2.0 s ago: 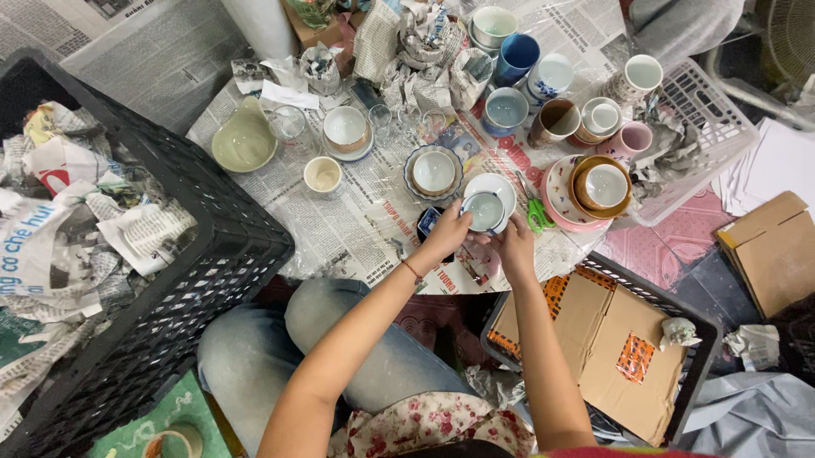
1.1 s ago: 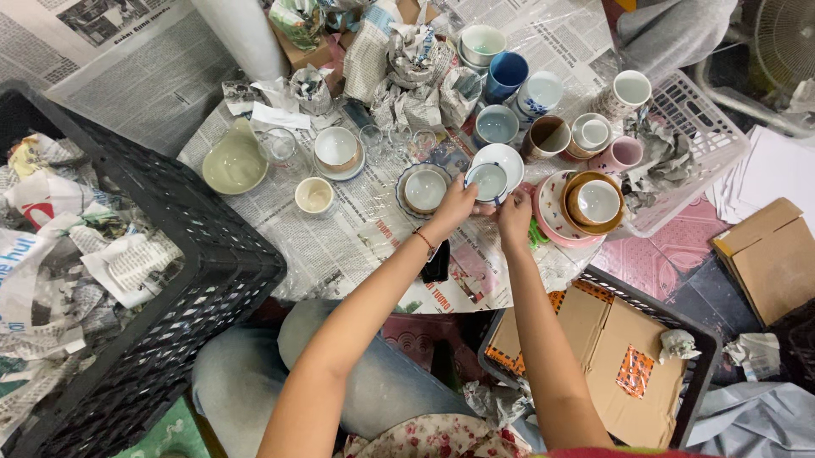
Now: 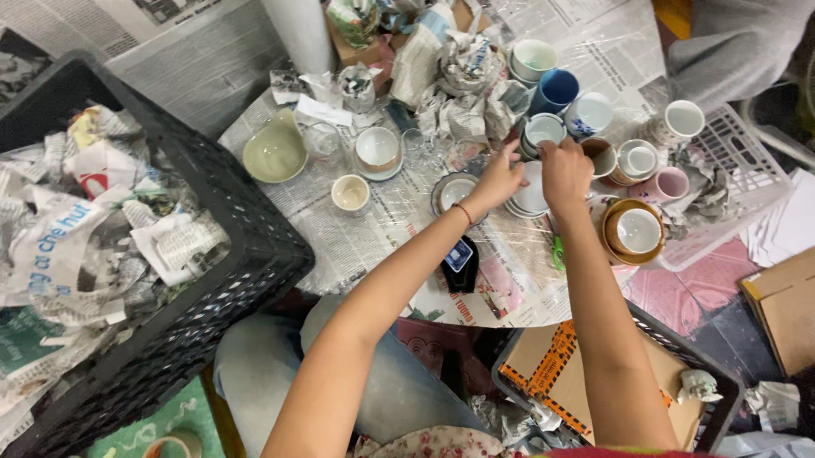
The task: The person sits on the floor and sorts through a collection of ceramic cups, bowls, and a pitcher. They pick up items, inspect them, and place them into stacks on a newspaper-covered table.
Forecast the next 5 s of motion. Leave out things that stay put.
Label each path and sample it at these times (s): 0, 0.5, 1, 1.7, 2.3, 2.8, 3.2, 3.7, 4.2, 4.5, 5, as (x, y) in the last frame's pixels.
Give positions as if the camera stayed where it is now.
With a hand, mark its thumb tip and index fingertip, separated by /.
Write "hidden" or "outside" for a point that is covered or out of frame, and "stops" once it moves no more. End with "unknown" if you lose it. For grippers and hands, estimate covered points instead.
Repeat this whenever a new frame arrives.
cream cup: (350, 193) (350, 193) (350, 193) (471, 290) (552, 246) (483, 265) (399, 259) (425, 242) (570, 118) (658, 51) (619, 117)
left hand: (523, 164)/(517, 141) (480, 198)/(489, 173) (355, 232)/(336, 201) (462, 300)/(461, 286) (528, 287)/(529, 238) (472, 293)/(476, 260) (396, 289)/(392, 263) (416, 274)/(414, 245) (514, 156)/(540, 115) (572, 109)/(611, 74) (594, 139)/(619, 124)
right hand: (542, 151)/(543, 146) (534, 154)/(536, 152) (362, 221)/(355, 207) (480, 308)/(473, 292) (544, 276)/(549, 261) (482, 295)/(485, 277) (407, 294)/(403, 279) (428, 283)/(424, 266) (570, 153)/(572, 140) (642, 76)/(644, 74) (619, 133)/(623, 136)

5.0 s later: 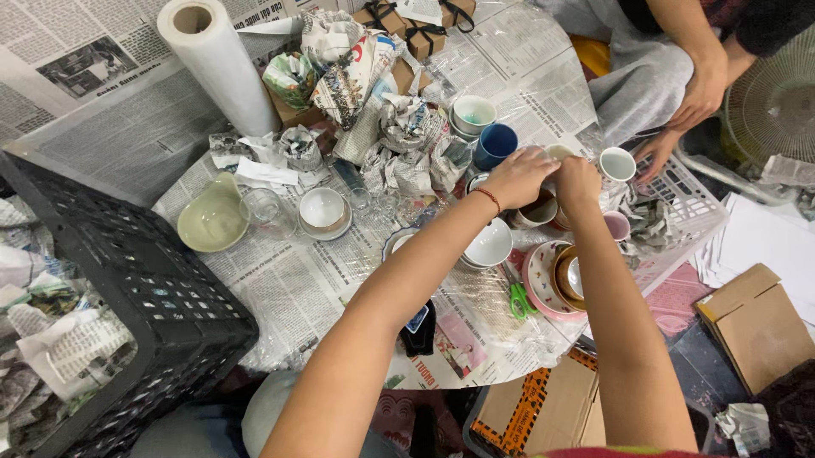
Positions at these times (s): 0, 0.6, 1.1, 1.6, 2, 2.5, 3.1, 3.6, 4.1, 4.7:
tall clear glass: (264, 211) (264, 211) (264, 211) (263, 214) (284, 259) (445, 78) (454, 64) (449, 68) (443, 73) (443, 73)
green spouted pitcher bowl: (213, 218) (213, 218) (213, 218) (213, 218) (213, 218) (213, 218) (213, 218) (213, 218) (213, 218) (234, 230)
left hand: (535, 180)/(556, 164) (396, 247)/(408, 209) (314, 283)/(282, 255) (299, 269)/(265, 242) (304, 294)/(261, 257) (424, 129)/(429, 77) (451, 91)/(459, 73) (429, 89)/(434, 63) (271, 251)/(243, 233) (257, 265)/(267, 249)
right hand: (560, 170)/(564, 173) (418, 232)/(426, 207) (271, 280)/(270, 243) (268, 231)/(271, 224) (291, 264)/(293, 256) (446, 103)/(452, 99) (463, 75)/(464, 74) (448, 95)/(451, 73) (252, 239)/(239, 220) (263, 263)/(259, 250)

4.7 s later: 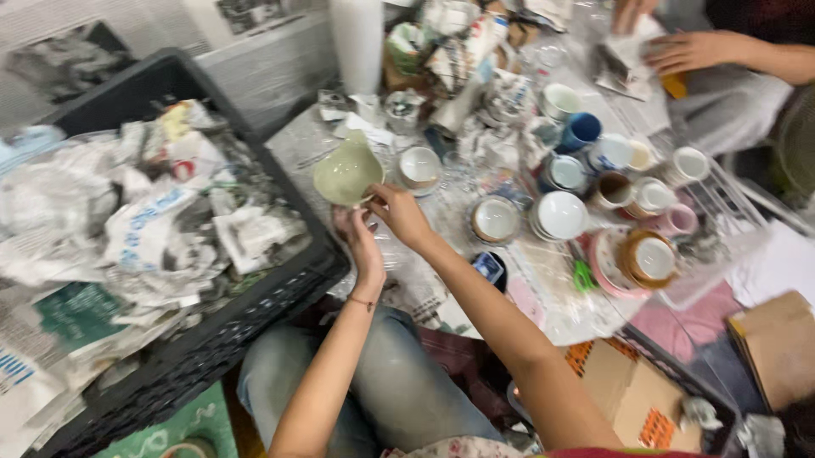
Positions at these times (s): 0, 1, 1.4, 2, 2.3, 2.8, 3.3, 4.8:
green spouted pitcher bowl: (348, 173) (590, 250) (574, 202) (569, 207) stops
small newspaper-wrapped cup: (404, 109) (404, 109) (404, 109) (404, 109) (404, 109) (404, 109) (404, 109) (363, 160)
left hand: (356, 210)/(360, 200) (575, 274)/(543, 242) (555, 230)/(533, 211) (558, 244)/(531, 220) (531, 246)/(517, 218) (486, 244)/(473, 218) (489, 245)/(483, 218) (383, 167)/(348, 150)
right hand: (368, 207)/(366, 195) (592, 291)/(597, 280) (588, 243)/(594, 230) (589, 245)/(592, 220) (560, 262)/(567, 257) (507, 248)/(520, 228) (494, 253)/(502, 234) (367, 172)/(371, 163)

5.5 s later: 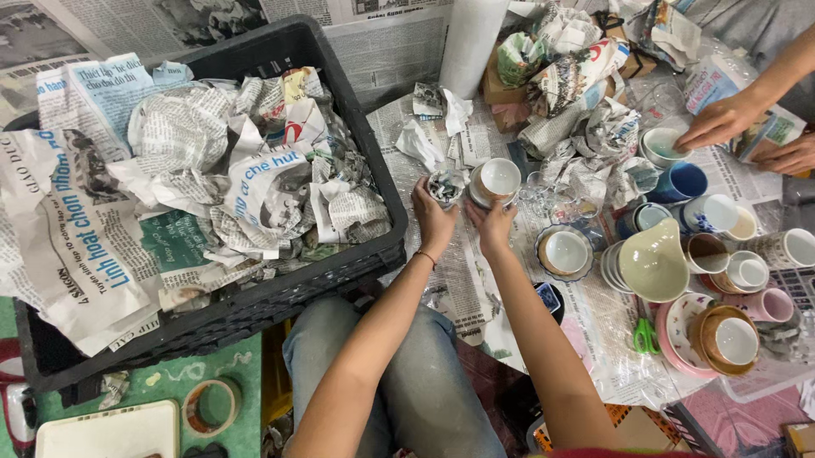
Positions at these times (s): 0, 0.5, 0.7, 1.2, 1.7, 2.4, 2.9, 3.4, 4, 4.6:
tan and white cup with saucer: (497, 182) (500, 206) (499, 217) (496, 224) (493, 228) (603, 252) (760, 256) (761, 263) (792, 238) (746, 208)
left hand: (458, 203)/(425, 175) (488, 233)/(503, 202) (486, 243)/(498, 220) (499, 261)/(490, 227) (503, 261)/(493, 232) (616, 297)/(616, 271) (775, 292)/(776, 271) (776, 287)/(780, 273) (799, 253)/(799, 243) (740, 219)/(754, 212)
right hand: (499, 198)/(504, 196) (498, 222)/(498, 216) (498, 235)/(497, 228) (504, 245)/(496, 242) (498, 252)/(495, 242) (614, 289)/(603, 273) (763, 290)/(746, 274) (768, 296)/(749, 283) (802, 268)/(787, 257) (731, 235)/(728, 232)

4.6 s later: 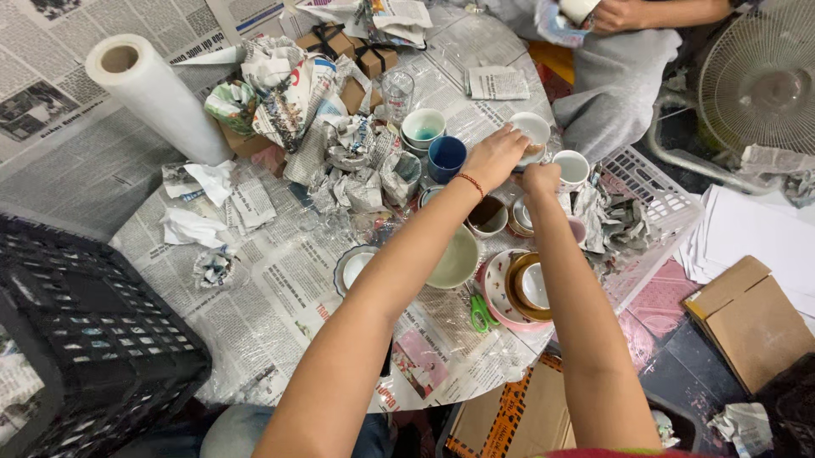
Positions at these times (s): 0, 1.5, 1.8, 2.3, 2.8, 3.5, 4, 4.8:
tan and white cup with saucer: (527, 135) (503, 148) (503, 148) (500, 148) (493, 146) stops
small newspaper-wrapped cup: (214, 267) (214, 267) (214, 267) (214, 267) (214, 267) (207, 260) (244, 249) (275, 277)
left hand: (515, 152)/(523, 141) (502, 162)/(493, 160) (498, 158)/(493, 154) (481, 156)/(482, 152) (435, 220)/(442, 202) (206, 283)/(210, 259) (247, 273)/(243, 262) (295, 290)/(287, 277)
right hand: (529, 164)/(529, 160) (519, 185)/(510, 156) (520, 183)/(508, 153) (537, 175)/(518, 144) (462, 235)/(443, 205) (286, 280)/(276, 261) (284, 289)/(277, 272) (335, 250)/(339, 236)

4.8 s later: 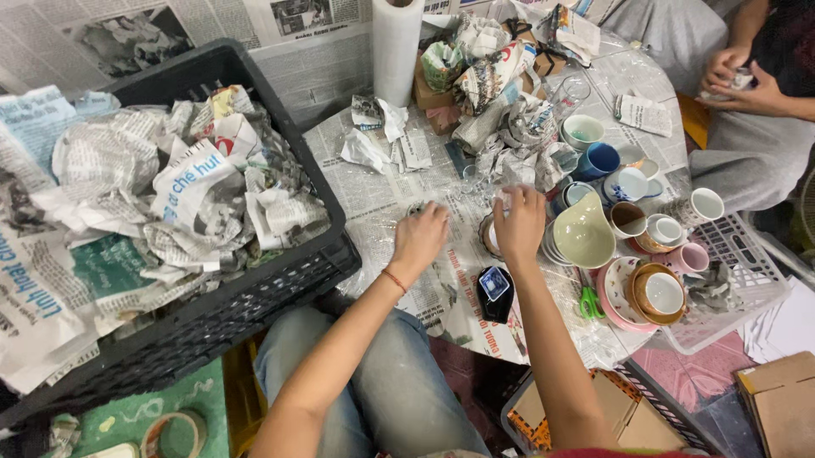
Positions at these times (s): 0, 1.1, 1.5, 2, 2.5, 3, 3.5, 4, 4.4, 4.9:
small clear glass: (474, 179) (565, 155) (606, 124) (589, 121) stops
small clear glass: (512, 195) (585, 162) (627, 136) (634, 132) (628, 139) (620, 152) (603, 161) (621, 143) (624, 120) (614, 110)
left hand: (443, 225)/(439, 213) (544, 152)/(566, 130) (597, 121)/(609, 118) (583, 110)/(597, 105) (575, 129)/(584, 124) (572, 143)/(585, 135) (567, 152)/(582, 143) (555, 151)/(574, 133) (560, 144)/(571, 129) (561, 140)/(575, 121)
right hand: (496, 202)/(505, 190) (591, 157)/(589, 148) (628, 139)/(626, 133) (628, 141)/(632, 138) (625, 145)/(633, 143) (617, 163)/(624, 159) (596, 175)/(604, 164) (618, 140)/(625, 137) (614, 119)/(624, 118) (606, 112)/(617, 110)

